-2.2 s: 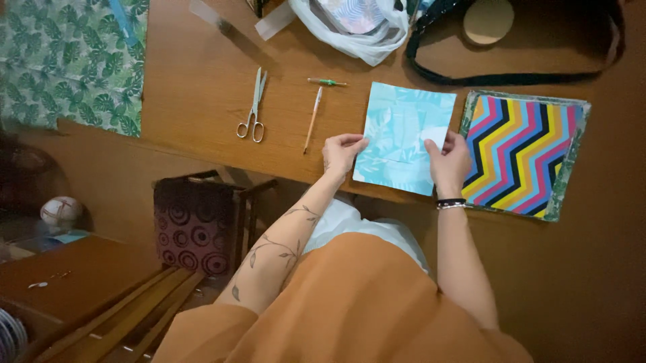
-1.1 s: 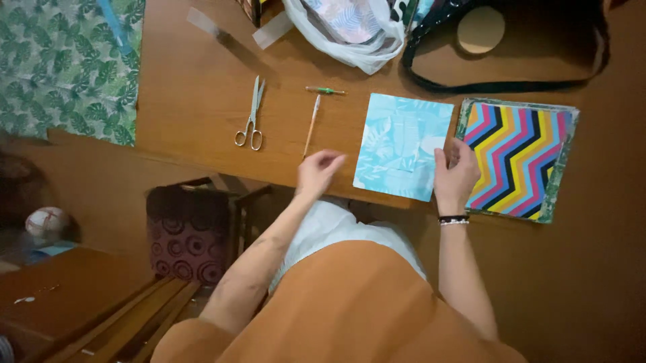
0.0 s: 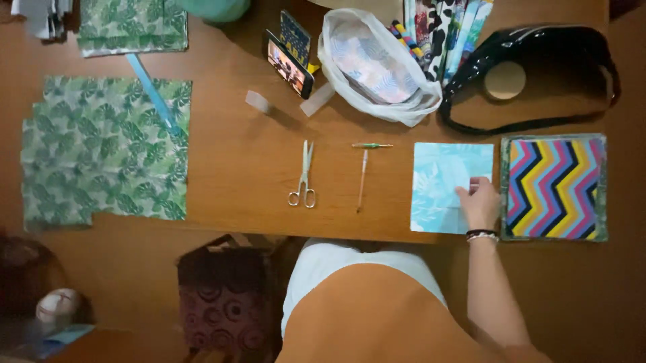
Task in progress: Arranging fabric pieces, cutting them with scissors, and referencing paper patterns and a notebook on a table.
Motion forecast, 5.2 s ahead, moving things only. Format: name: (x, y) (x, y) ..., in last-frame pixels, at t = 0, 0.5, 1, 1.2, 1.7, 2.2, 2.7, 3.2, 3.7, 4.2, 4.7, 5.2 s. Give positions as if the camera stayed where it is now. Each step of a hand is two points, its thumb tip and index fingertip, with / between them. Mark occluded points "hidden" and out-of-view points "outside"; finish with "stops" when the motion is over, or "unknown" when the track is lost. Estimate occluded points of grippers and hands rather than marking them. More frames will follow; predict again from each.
small turquoise fabric rectangle: (454, 182) (429, 74) (422, 33) (423, 34) (430, 126) (405, 172) (392, 174) (392, 174) (392, 174) (392, 174) hidden hidden
translucent blue ruler: (153, 94) (153, 94) (153, 94) (153, 94) (153, 94) (153, 94) (153, 94) (153, 94) (153, 94) (153, 94) (153, 94) (205, 125)
left hand: (263, 249)/(261, 260) (219, 234)/(216, 245) (222, 228)/(220, 240) (240, 226)/(238, 238) (283, 235)/(279, 246) (310, 251)/(308, 261) (325, 274)/(326, 281) (312, 263)/(316, 269) (239, 243)/(237, 244) (166, 212)/(170, 218) (112, 188)/(102, 166) (100, 198)/(94, 148)
right hand: (457, 189)/(470, 182) (442, 81)/(443, 75) (444, 32)/(445, 25) (446, 32)/(444, 26) (444, 134)/(444, 131) (416, 181)/(419, 176) (440, 194)/(440, 194) (375, 183)/(375, 181) (266, 183)/(268, 181) (240, 182)/(240, 180) (159, 122)/(165, 110) (217, 166)/(225, 160)

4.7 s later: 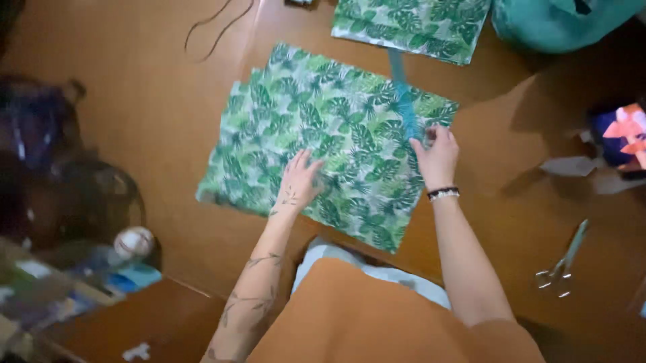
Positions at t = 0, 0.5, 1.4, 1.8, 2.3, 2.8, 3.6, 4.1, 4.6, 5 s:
green leaf-print fabric with cut-outs: (328, 141) (328, 144) (342, 149) (327, 146) (319, 145) (320, 146) (317, 136) stops
translucent blue ruler: (404, 96) (437, 152) (435, 186) stops
left hand: (322, 189)/(322, 164) (301, 193)/(318, 141) (320, 186)/(321, 158) (333, 199)/(339, 174) (323, 150)/(321, 145) (320, 151)/(319, 148) (353, 185)/(364, 163) (353, 211)/(362, 162) (352, 213)/(361, 163) (344, 193)/(363, 163)
right hand: (412, 142)/(428, 132) (433, 200)/(445, 197) (421, 218)/(451, 218) (362, 165)/(383, 151) (335, 168)/(338, 163) (349, 194)/(362, 172) (350, 194)/(361, 171) (357, 143)/(374, 116) (394, 108)/(430, 87) (335, 186)/(365, 173)

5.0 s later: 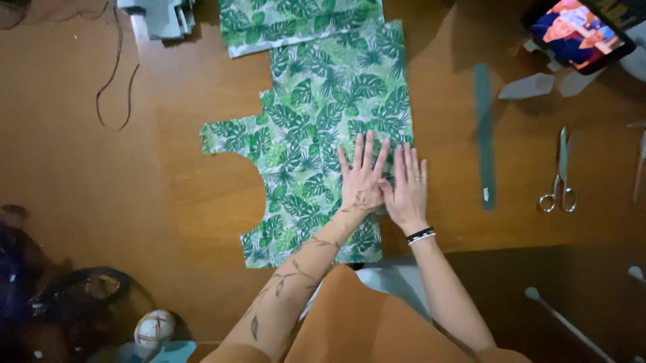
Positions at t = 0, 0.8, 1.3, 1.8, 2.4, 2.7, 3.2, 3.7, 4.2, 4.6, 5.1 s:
large turquoise leaf-print fabric rectangle: hidden hidden hidden outside outside outside outside outside outside (551, 160) (501, 160)
green leaf-print fabric with cut-outs: (323, 146) (323, 154) (337, 149) stops
left hand: (386, 180)/(389, 140) (391, 203)/(382, 154) (323, 195)/(304, 170) (417, 186)/(413, 164) (517, 172)/(519, 153) (540, 170)/(545, 154) (578, 165)/(583, 151) outside (634, 156)/(605, 147) (478, 173)/(464, 166) (435, 175)/(424, 175)
right hand: (377, 181)/(397, 148) (396, 184)/(407, 153) (492, 181)/(501, 169) outside outside outside outside outside outside (596, 149)/(600, 133) (555, 158)/(558, 148)

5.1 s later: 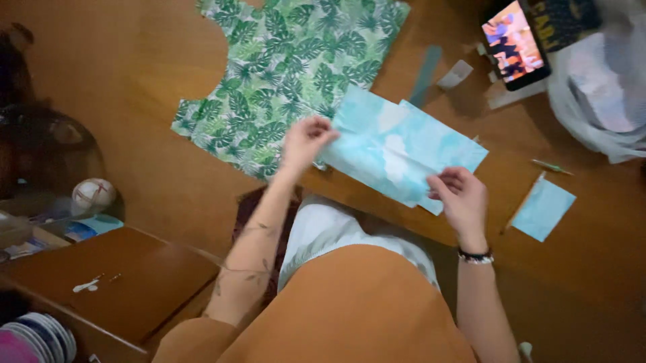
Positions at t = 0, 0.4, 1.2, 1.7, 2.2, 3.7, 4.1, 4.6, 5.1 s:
large turquoise leaf-print fabric rectangle: (388, 147) (332, 134) (345, 135) (394, 150) (442, 152) stops
green leaf-print fabric with cut-outs: (288, 69) (288, 69) (288, 69) (288, 69) (295, 76) (297, 78) (297, 79) (292, 81) (290, 83)
left hand: (340, 133)/(333, 129) (286, 111)/(283, 105) (287, 96)/(293, 93) (291, 100)/(291, 95) (275, 92)/(279, 88) (275, 92)/(275, 86) stops
right hand: (430, 177)/(439, 174) (352, 146)/(361, 144) (354, 144)/(361, 145) (399, 165)/(405, 162) (389, 158)/(403, 146) (310, 130)/(333, 104) (298, 147)/(299, 125) (310, 148)/(310, 126) (306, 151)/(311, 127)

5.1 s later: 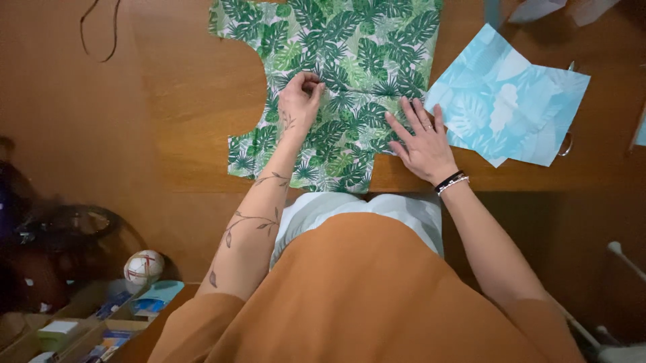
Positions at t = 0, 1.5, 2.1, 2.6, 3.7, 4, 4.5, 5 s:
green leaf-print fabric with cut-outs: (333, 73) (341, 59) stops
left hand: (322, 85)/(319, 81) (390, 142)/(407, 113) (393, 139)/(413, 119) (395, 144)/(407, 114) (394, 147)/(398, 133) (392, 148)/(413, 121) (388, 109)/(396, 76) (346, 104)/(353, 72)
right hand: (388, 142)/(385, 114) (408, 131)/(406, 106) (405, 36)/outside (417, 41)/(440, 2) (379, 69)/(421, 38) outside (390, 77)/(402, 51) (380, 91)/(398, 61)

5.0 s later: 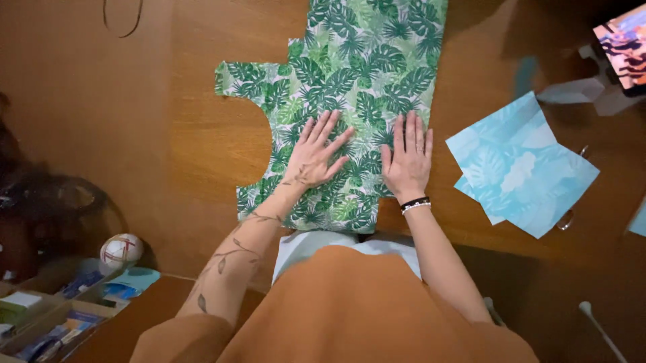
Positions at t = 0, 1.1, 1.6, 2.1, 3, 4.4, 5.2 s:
large turquoise leaf-print fabric rectangle: (511, 157) (529, 165) (389, 148) (375, 154) (374, 155) (363, 149) (356, 149)
left hand: (350, 158)/(355, 128) (386, 161)/(378, 133) (339, 134)/(333, 129) (326, 144)/(322, 140) (327, 149)/(322, 138) (284, 156)/(281, 144) (372, 178)/(357, 156)
right hand: (382, 144)/(398, 116) (514, 170)/(594, 166) (421, 171)/(452, 148) (415, 170)/(426, 154) (421, 168)/(432, 145) (394, 145)/(401, 113) (342, 116)/(339, 98)

